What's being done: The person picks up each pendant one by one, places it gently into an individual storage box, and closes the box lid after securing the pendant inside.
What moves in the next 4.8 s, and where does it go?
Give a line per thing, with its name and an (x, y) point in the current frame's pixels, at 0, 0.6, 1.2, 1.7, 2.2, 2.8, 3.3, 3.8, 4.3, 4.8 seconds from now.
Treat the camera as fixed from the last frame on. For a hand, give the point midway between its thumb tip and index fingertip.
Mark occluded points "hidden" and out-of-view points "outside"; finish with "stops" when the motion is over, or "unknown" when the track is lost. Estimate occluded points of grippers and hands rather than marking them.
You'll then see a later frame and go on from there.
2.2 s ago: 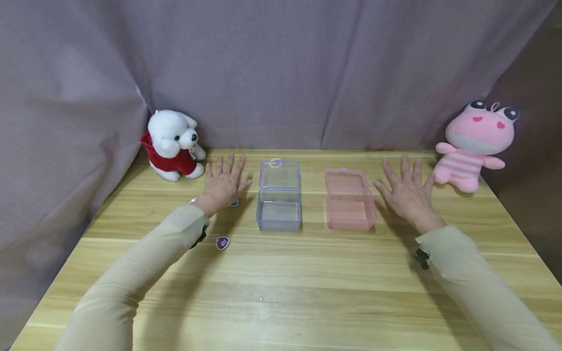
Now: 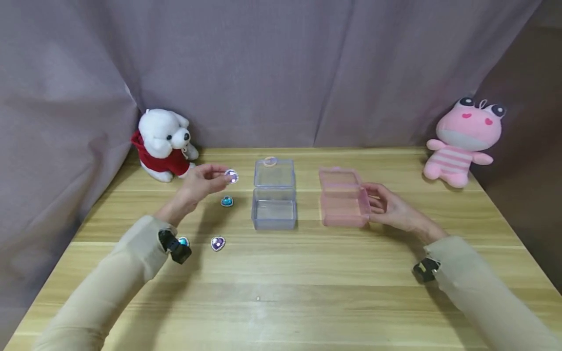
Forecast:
purple heart pendant: (231, 175) (345, 193) (357, 206) (355, 216) stops
left hand: (242, 176) (352, 190) (363, 203) (362, 211) (363, 214) unknown

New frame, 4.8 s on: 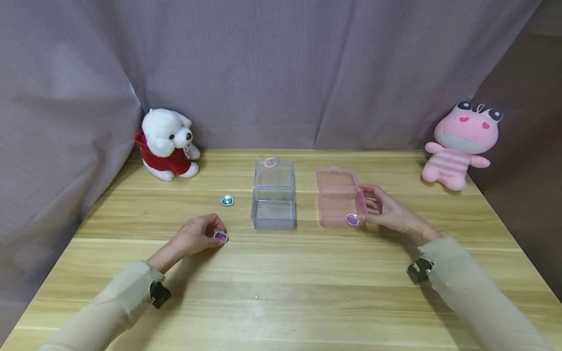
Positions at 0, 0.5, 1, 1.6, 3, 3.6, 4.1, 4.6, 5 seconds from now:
purple heart pendant: (220, 237) (222, 198) (294, 174) (343, 188) (356, 199) (354, 201) (351, 205) (350, 206) (347, 205)
left hand: (233, 236) (237, 198) (306, 171) (352, 188) (363, 199) (362, 199) (357, 204) (358, 201) (351, 187)

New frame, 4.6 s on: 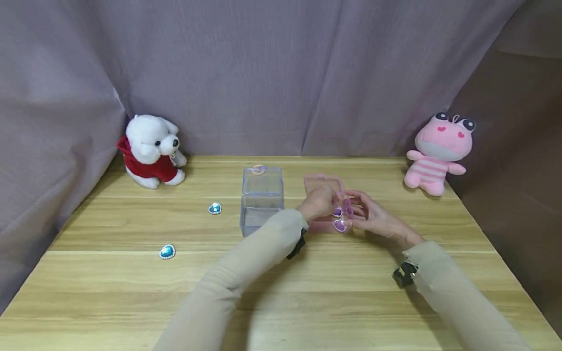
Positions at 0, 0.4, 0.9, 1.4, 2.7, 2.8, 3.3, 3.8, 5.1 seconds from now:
blue heart pendant: (167, 252) (167, 252) (167, 252) (167, 252) (175, 245) (179, 242) (225, 202) (267, 203) (273, 221)
left hand: (345, 207) (339, 193) (229, 191) (180, 227) (186, 244) (190, 239) (235, 200) (276, 201) (282, 220)
right hand: (355, 208) (355, 207) (343, 192) (293, 204) (286, 208) stops

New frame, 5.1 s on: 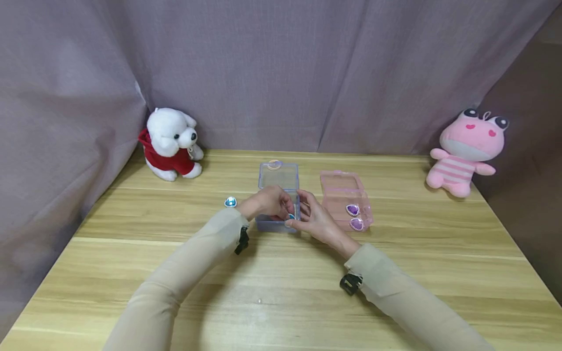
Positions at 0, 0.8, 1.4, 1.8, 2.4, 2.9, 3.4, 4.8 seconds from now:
blue heart pendant: (231, 202) (231, 202) (231, 202) (231, 202) (240, 194) (267, 193) (285, 202) (291, 209)
left hand: (299, 217) (296, 212) (241, 195) (242, 202) (249, 193) (275, 191) (292, 202) (298, 207)

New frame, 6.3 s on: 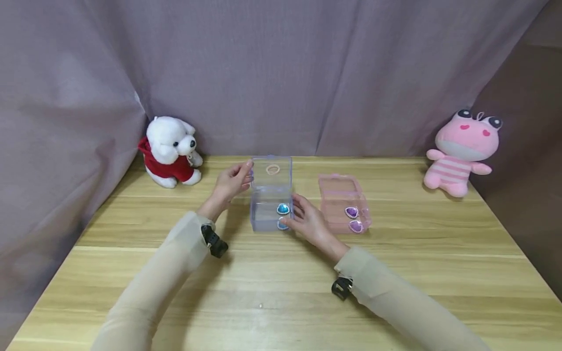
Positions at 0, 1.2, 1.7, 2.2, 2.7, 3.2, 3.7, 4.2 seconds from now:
left hand: (261, 165) (258, 201) (259, 203) (260, 203) (256, 195) (310, 175) (326, 179) (328, 177)
right hand: (297, 206) (297, 198) (297, 200) (296, 200) (303, 194) (375, 186) (376, 208) (374, 211)

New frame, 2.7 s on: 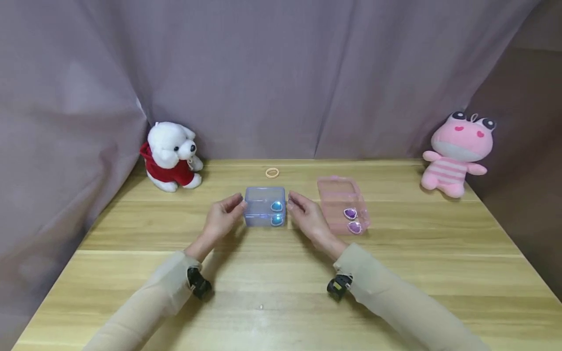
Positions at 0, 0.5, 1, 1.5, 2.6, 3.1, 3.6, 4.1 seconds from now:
left hand: (255, 197) (309, 176) (324, 181) (327, 179) (332, 203) stops
right hand: (301, 196) (373, 187) (374, 209) (372, 212) (371, 209) stops

